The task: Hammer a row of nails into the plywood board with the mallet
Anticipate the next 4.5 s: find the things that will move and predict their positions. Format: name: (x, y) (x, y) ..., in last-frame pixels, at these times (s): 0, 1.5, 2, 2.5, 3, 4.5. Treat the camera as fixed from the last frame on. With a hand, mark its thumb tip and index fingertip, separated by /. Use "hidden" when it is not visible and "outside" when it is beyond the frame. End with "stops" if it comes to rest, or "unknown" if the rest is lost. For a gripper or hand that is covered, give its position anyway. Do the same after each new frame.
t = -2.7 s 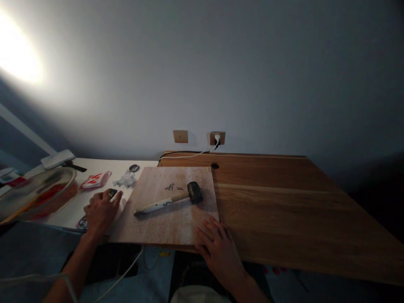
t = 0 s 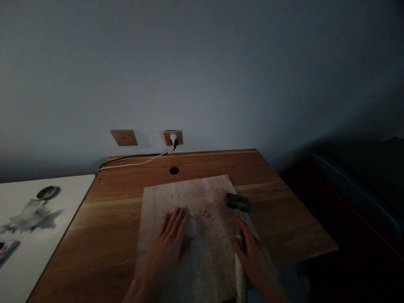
mallet with black head and pale handle: (239, 236) (245, 233) (245, 231) (244, 228) (249, 217) (237, 216)
left hand: (189, 239)/(189, 215) (217, 191)/(223, 188) (217, 191)/(224, 191) stops
right hand: (236, 236)/(233, 218) (242, 232)/(249, 215) (241, 231)/(243, 218) (245, 225)/(231, 227) (241, 211)/(239, 204) (233, 216)/(236, 202)

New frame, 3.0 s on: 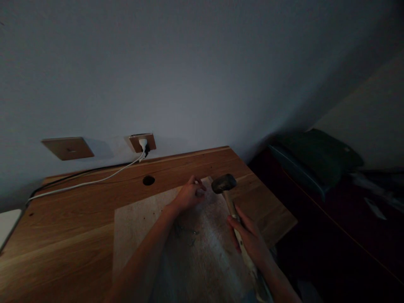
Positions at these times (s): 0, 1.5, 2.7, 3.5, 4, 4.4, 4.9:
mallet with black head and pale handle: (235, 219) (223, 220) (223, 222) (228, 230) stops
left hand: (203, 198)/(205, 193) (200, 197)/(204, 195) (200, 198)/(203, 195) (183, 226)/(185, 226) (189, 195)/(195, 193) (191, 195)/(196, 194) (190, 196)/(196, 197)
right hand: (226, 215)/(223, 206) (219, 221)/(219, 205) (218, 223)/(219, 207) (226, 229)/(223, 214) stops

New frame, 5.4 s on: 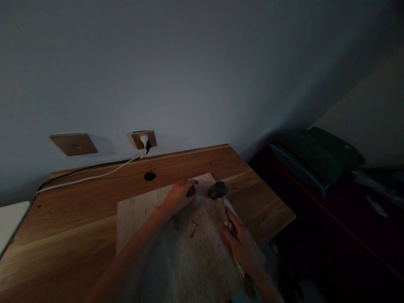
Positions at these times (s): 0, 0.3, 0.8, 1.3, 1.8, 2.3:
mallet with black head and pale handle: (228, 222) (220, 216) (221, 223) (222, 230) stops
left hand: (190, 194)/(197, 184) (190, 194)/(197, 183) (188, 194)/(197, 182) (171, 216)/(179, 217) (177, 195)/(185, 193) (180, 195)/(188, 193)
right hand: (222, 221)/(222, 206) (213, 217)/(215, 202) unknown

